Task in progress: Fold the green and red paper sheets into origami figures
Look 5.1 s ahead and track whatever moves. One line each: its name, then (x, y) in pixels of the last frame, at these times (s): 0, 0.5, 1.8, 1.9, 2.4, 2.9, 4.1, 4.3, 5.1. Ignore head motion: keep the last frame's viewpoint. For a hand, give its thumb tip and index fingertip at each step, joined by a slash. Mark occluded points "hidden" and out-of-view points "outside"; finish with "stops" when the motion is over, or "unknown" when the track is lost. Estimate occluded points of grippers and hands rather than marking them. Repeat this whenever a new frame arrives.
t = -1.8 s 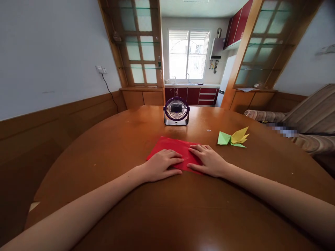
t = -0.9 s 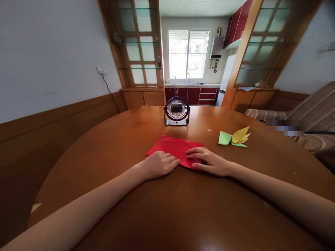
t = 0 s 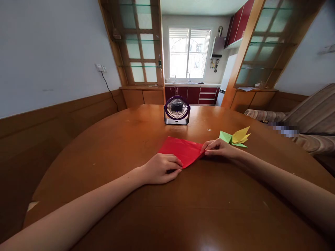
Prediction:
left hand: (180, 171)/(183, 173) (179, 171)/(182, 173) (180, 169)/(182, 169) (179, 170)/(183, 169) (179, 171)/(186, 170) (180, 172)/(186, 169) (185, 166)/(190, 163) (186, 164)/(188, 161) (187, 164)/(187, 156)
right hand: (205, 154)/(203, 157) (199, 150)/(206, 155) (198, 151)/(191, 149) (198, 151)/(191, 151) (199, 152)/(192, 152) (197, 153)/(189, 149) (197, 152)/(188, 149) (197, 152)/(189, 149) (197, 151)/(194, 151)

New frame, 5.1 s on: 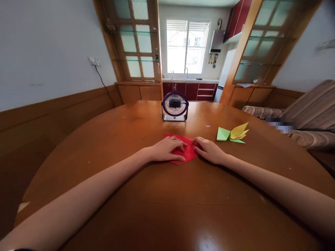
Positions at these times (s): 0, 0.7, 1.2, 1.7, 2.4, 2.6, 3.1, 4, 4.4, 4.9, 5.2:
red paper sheet: (181, 149) (181, 150) (181, 150) (181, 149) (182, 149) (182, 149) (183, 149) (183, 149) (184, 147) (185, 147) (185, 155)
left hand: (185, 161)/(186, 152) (183, 165)/(185, 153) (184, 164)/(184, 155) (185, 165)/(184, 152) (185, 165)/(185, 154) (185, 165)/(184, 154) (194, 162)/(185, 152) (189, 166)/(190, 148) (186, 166)/(189, 156) (178, 154)/(178, 158) (168, 153)/(175, 157)
right hand: (195, 148)/(193, 147) (195, 148)/(191, 146) (195, 148)/(192, 148) (196, 166)/(186, 163) (209, 155)/(212, 159) (210, 153)/(215, 158) (211, 150)/(216, 158) (211, 151)/(215, 158) (211, 150)/(212, 155) (207, 160)/(200, 158) (204, 162)/(196, 161)

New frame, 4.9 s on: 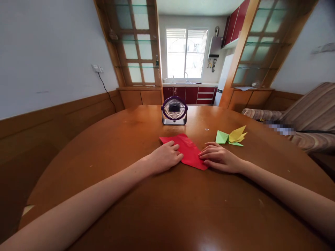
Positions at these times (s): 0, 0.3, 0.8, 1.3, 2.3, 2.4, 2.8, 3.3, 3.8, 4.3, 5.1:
red paper sheet: (185, 151) (185, 158) (183, 160) (183, 162) stops
left hand: (178, 158)/(178, 161) (168, 156)/(174, 161) (177, 165)/(177, 157) (172, 162)/(179, 161) (169, 163)/(183, 165) (169, 163)/(183, 164) (169, 164)/(183, 164) (169, 164)/(182, 165) (171, 163)/(183, 157) (175, 160)/(180, 146) (166, 161)/(174, 141)
right hand: (206, 164)/(199, 162) (203, 165)/(196, 165) (193, 143)/(189, 142) (189, 149)/(190, 144) (190, 147)/(190, 141) (190, 147)/(190, 141) (190, 147)/(190, 141) (191, 171)/(183, 170) stops

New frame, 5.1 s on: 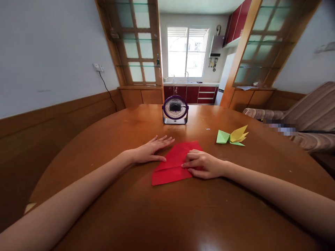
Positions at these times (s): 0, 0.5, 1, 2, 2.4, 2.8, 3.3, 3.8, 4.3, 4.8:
left hand: (167, 160)/(175, 141) (156, 172)/(165, 148) (172, 152)/(176, 147) (181, 162)/(177, 149) (181, 161)/(180, 152) (181, 161)/(182, 152) (180, 160)/(180, 152) (180, 161)/(181, 151) (178, 162)/(183, 156) (178, 167)/(184, 164)
right hand: (190, 171)/(182, 171) (190, 171)/(181, 170) (190, 171)/(182, 171) (190, 151)/(190, 142) (190, 150)/(193, 144) (192, 148)/(196, 147) (196, 158)/(192, 157) (196, 161)/(190, 161) (194, 164)/(187, 163) (194, 165)/(185, 163)

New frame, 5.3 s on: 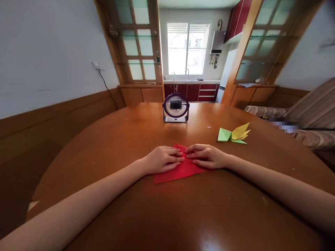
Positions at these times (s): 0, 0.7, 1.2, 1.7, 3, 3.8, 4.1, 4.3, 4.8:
left hand: (179, 165)/(185, 162) (179, 164)/(186, 163) (179, 164)/(186, 164) (180, 164)/(185, 163) (180, 160)/(185, 161) (186, 158)/(187, 157) (185, 160)/(188, 157) (184, 158)/(186, 154) (179, 157)/(181, 153)
right hand: (195, 163)/(186, 159) (188, 153)/(178, 151) (187, 153)/(178, 150) (191, 155)/(183, 152) (214, 162)/(212, 165) (198, 159)/(196, 161) (200, 163)/(192, 162) (201, 163)/(192, 162) (197, 160)/(193, 160)

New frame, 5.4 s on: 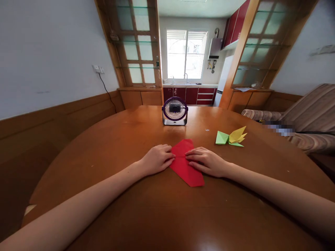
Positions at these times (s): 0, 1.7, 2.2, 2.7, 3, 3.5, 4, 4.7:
left hand: (175, 159)/(175, 160) (177, 164)/(180, 164) (179, 166)/(183, 158) (177, 161)/(177, 153) (175, 159)/(178, 156) (177, 161)/(176, 155) (176, 164)/(179, 164) (178, 174)/(180, 164)
right hand: (191, 164)/(184, 161) (201, 166)/(193, 163) (195, 158)/(186, 151) (193, 159)/(188, 159) (191, 163)/(182, 156) (192, 164)/(181, 156) (194, 168)/(183, 160) (197, 178)/(183, 161)

